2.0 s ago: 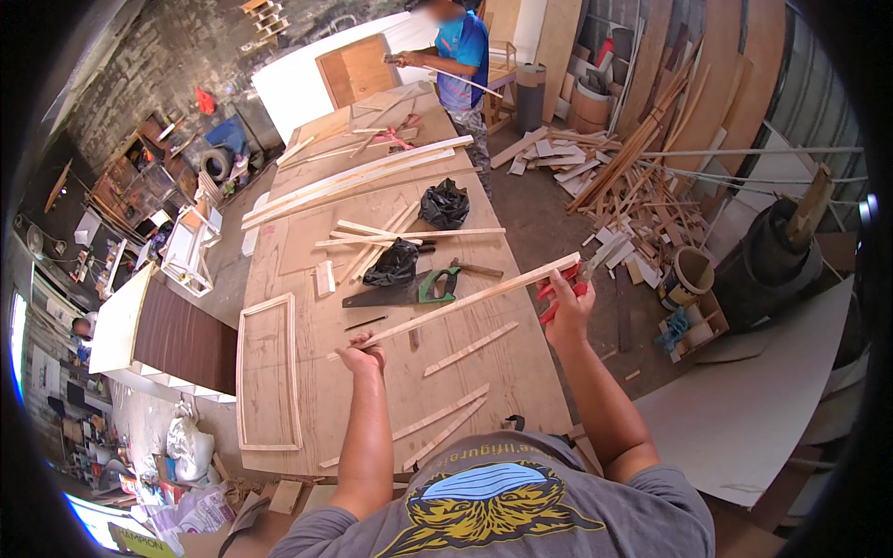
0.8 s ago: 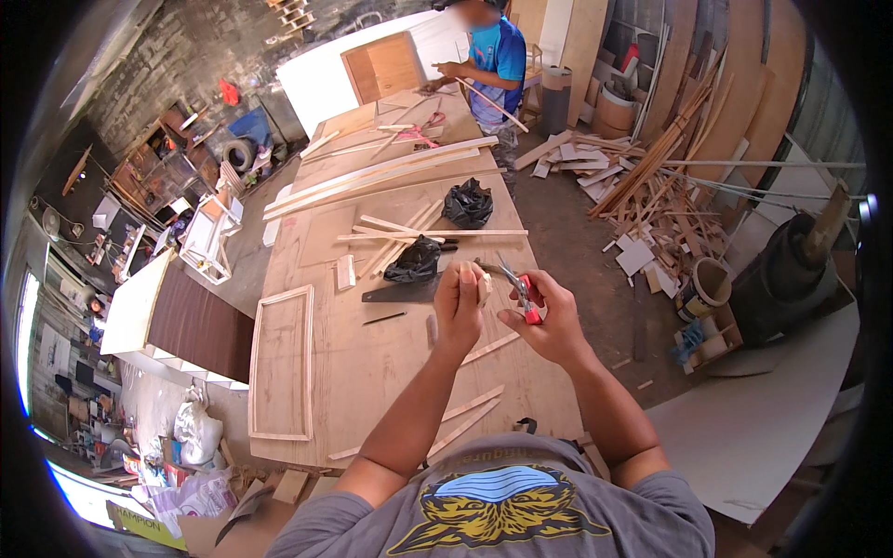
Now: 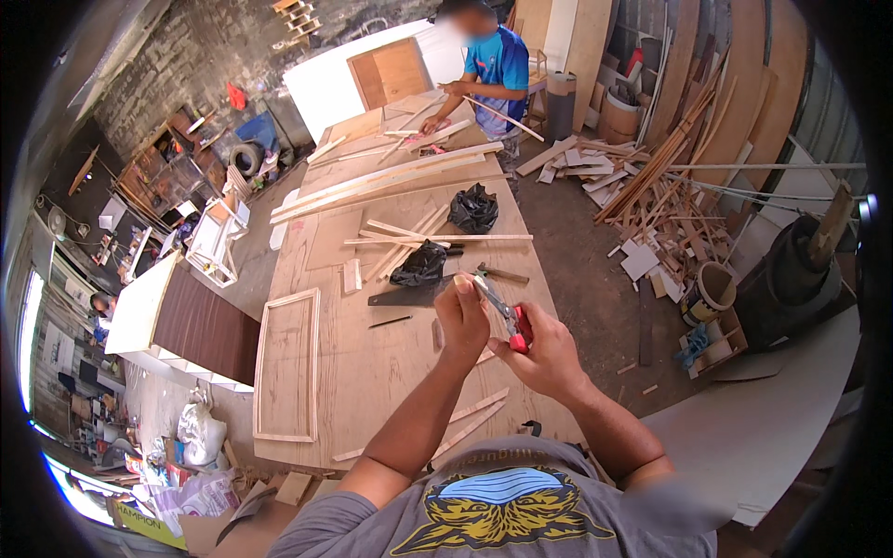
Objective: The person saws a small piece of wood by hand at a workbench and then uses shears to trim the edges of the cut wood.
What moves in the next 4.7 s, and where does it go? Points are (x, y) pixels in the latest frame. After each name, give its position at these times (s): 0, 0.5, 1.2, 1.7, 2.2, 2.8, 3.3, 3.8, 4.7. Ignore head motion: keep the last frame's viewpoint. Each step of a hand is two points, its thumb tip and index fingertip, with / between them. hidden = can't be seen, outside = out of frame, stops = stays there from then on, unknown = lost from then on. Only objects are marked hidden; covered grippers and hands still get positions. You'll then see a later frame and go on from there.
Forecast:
red-handled shears: (509, 317) (513, 314) (535, 300) (531, 302) (516, 297) (519, 337) (521, 347) (519, 351) (557, 308)
thin wooden strip: (467, 296) (472, 297) (482, 297) (464, 331) (463, 320) (459, 354) (462, 388) (475, 381) (475, 381)
thin wooden strip: (486, 357) (486, 357) (486, 357) (486, 357) (486, 357) (486, 357) (486, 357) (494, 349) (513, 326)
left hand: (459, 276)/(477, 297) (460, 277)/(477, 299) (483, 271)/(494, 282) (457, 253)/(482, 271) (471, 272)/(490, 296) (481, 340)/(476, 346) (479, 384)/(476, 382) (474, 382)/(466, 374) (493, 379)/(488, 372)
right hand: (494, 342)/(516, 319) (498, 339)/(522, 329) (513, 321)/(532, 315) (511, 325)/(533, 313) (500, 316)/(525, 313) (511, 351)/(531, 351) (512, 360)/(532, 360) (511, 363)/(532, 362) (539, 310)/(543, 311)

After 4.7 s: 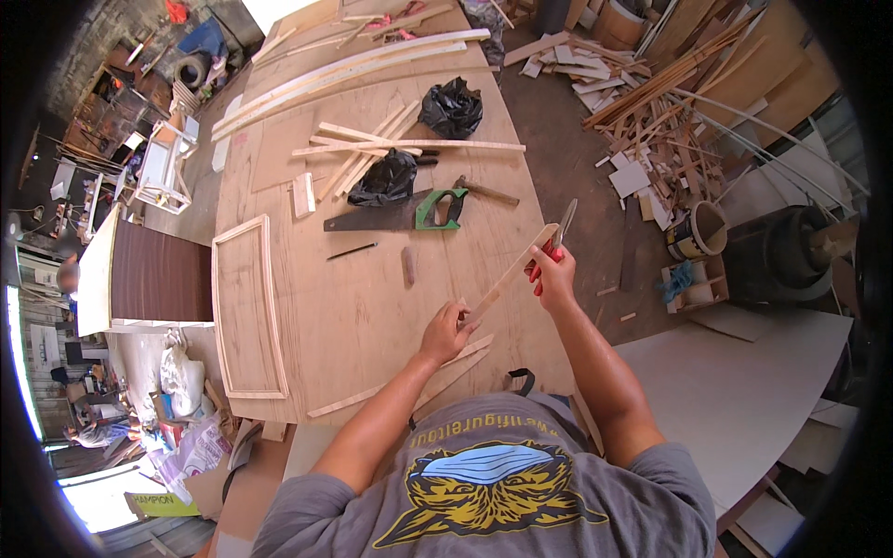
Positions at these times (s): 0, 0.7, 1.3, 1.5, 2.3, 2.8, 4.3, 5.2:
red-handled shears: (554, 247) (543, 257) (543, 288) (541, 294) (569, 297) (620, 278) (604, 266) (609, 271)
thin wooden strip: (505, 279) (521, 300) (521, 305) (523, 319) (551, 328) (603, 305) (572, 293) (494, 258)
left hand: (475, 324)/(468, 313) (512, 242)/(511, 229) (478, 241)/(509, 256) (487, 250)/(512, 259) (530, 245)/(539, 268) (598, 227)/(597, 254) (547, 210)/(565, 238) (377, 189)/(388, 183)
right hand: (532, 247)/(536, 248) (516, 277)/(522, 260) (532, 317)/(558, 293) (530, 323)/(556, 298) (562, 321)/(582, 309) (602, 302)/(614, 299) (580, 286)/(602, 292) (576, 287)/(589, 269)

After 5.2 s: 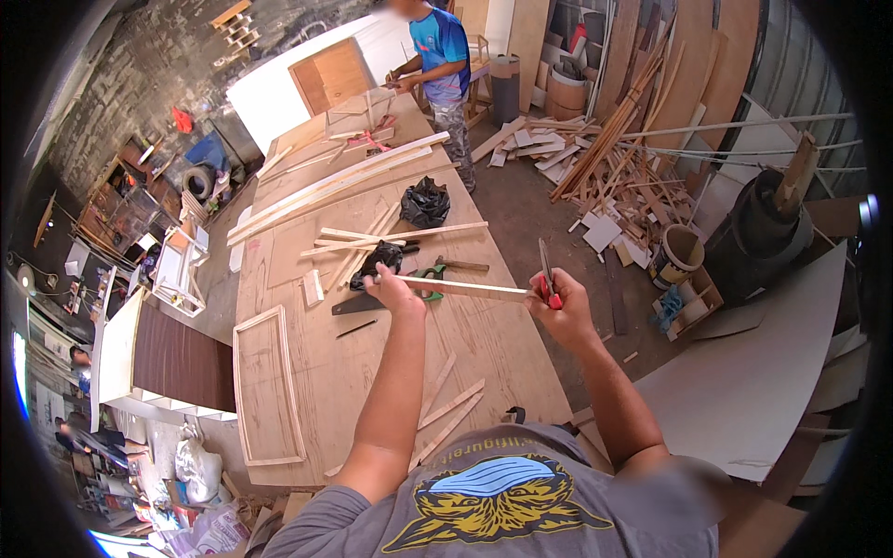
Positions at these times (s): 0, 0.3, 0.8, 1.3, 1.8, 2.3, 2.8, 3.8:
red-handled shears: (550, 282) (546, 278) (529, 267) (506, 291) (502, 297) (507, 299) (501, 304) (478, 341)
thin wooden strip: (453, 287) (465, 295) (475, 310) (471, 300) (473, 303) (475, 305) (473, 310) (415, 375)
left hand: (372, 267)/(380, 264) (469, 274)/(463, 267) (481, 277)/(489, 288) (464, 275)/(481, 293) (464, 282)/(477, 301) (466, 281)/(478, 302) (464, 287)/(477, 309) (429, 351)/(423, 361)
right hand: (526, 301)/(533, 285) (521, 294)/(527, 275) (511, 289)/(528, 269) (499, 314)/(517, 292) (499, 318)/(516, 307) (497, 322)/(518, 307) (497, 324)/(510, 319) (480, 357)/(492, 336)

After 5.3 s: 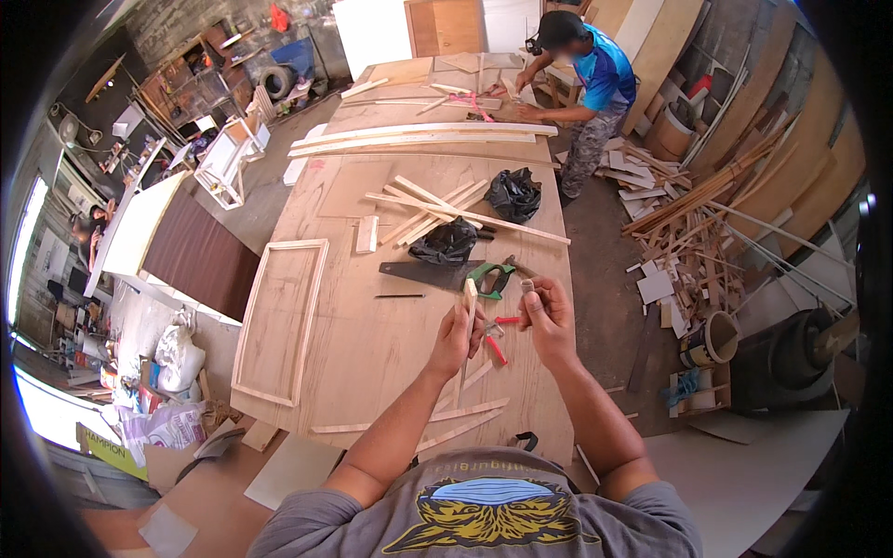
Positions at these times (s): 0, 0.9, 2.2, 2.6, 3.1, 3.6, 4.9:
thin wooden strip: (466, 328) (463, 383) (493, 387) (503, 386) (499, 387) (493, 392) (491, 387)
small brown sanding block: (530, 290) (495, 359) (535, 368) (542, 365) (544, 368) (533, 373) (528, 367)
left hand: (455, 304)/(481, 317) (470, 365)/(495, 376) (506, 380)/(506, 376) (513, 386)/(508, 379) (513, 383)/(509, 376) stops
right hand: (527, 296)/(525, 288) (503, 369)/(492, 353) (537, 371)/(535, 358) (547, 373)/(542, 359) (541, 373)/(539, 360) (541, 369)/(538, 356) (533, 369)/(529, 358)

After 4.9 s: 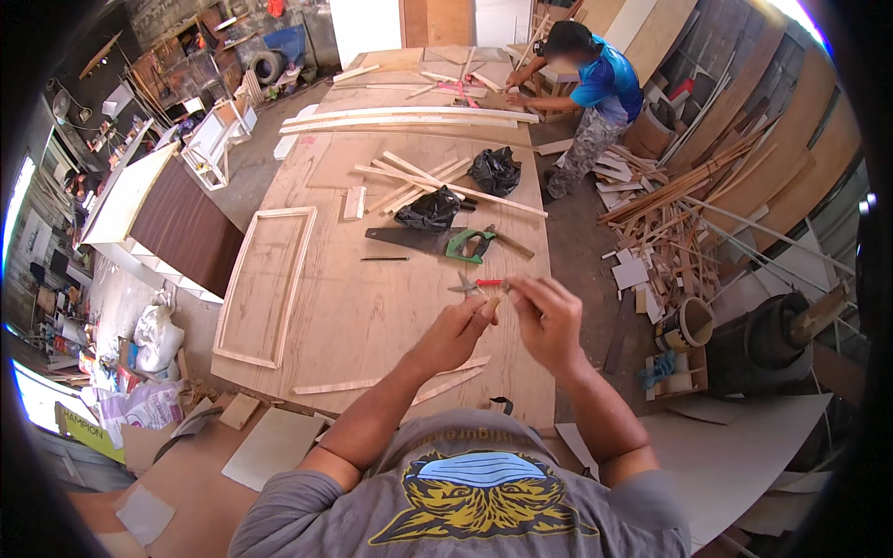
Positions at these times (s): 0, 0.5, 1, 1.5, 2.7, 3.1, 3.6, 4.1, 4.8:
thin wooden strip: (477, 319) (475, 314) (478, 310) (479, 309) (478, 309) (479, 307) (480, 290) (424, 276) (469, 301)
small brown sanding block: (512, 290) (505, 286) (510, 280) (513, 276) (515, 274) (520, 275) (550, 261) (511, 293) (524, 264)
left hand: (493, 308)/(491, 317) (487, 299)/(491, 321) (488, 299)/(494, 318) (489, 297)/(492, 317) (494, 300)/(490, 316) (496, 296)/(488, 307) (490, 287)/(488, 301) (342, 243)/(370, 235) (490, 289)/(494, 269)
right hand: (517, 291)/(514, 279) (513, 288)/(509, 272) (515, 280)/(512, 265) (518, 278)/(515, 263) (520, 275)/(517, 261) (520, 277)/(518, 263) (544, 259)/(543, 249) (500, 295)/(497, 293) (518, 269)/(514, 256)

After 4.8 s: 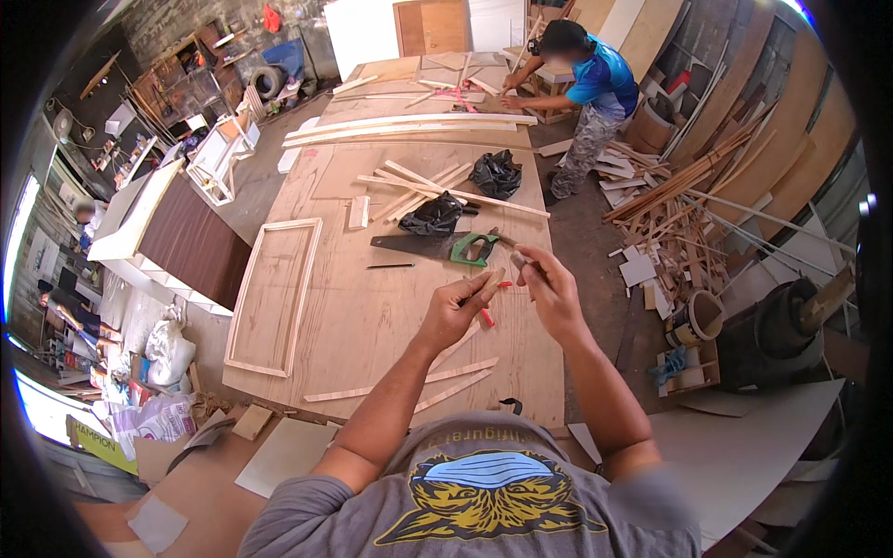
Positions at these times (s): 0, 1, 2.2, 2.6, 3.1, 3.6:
small brown sanding block: (523, 264) (511, 278) (530, 271) (522, 283) (507, 282) (503, 287)
left hand: (491, 290)/(495, 271) (490, 281)/(508, 289) (493, 290)/(500, 296) (488, 294)/(504, 303) (487, 290)/(482, 315) (468, 298)/(470, 299)
right hand: (517, 269)/(513, 256) (528, 277)/(518, 256) (526, 277)/(519, 262) (518, 283)/(511, 269) (515, 287)/(507, 270) (497, 289)/(495, 276)

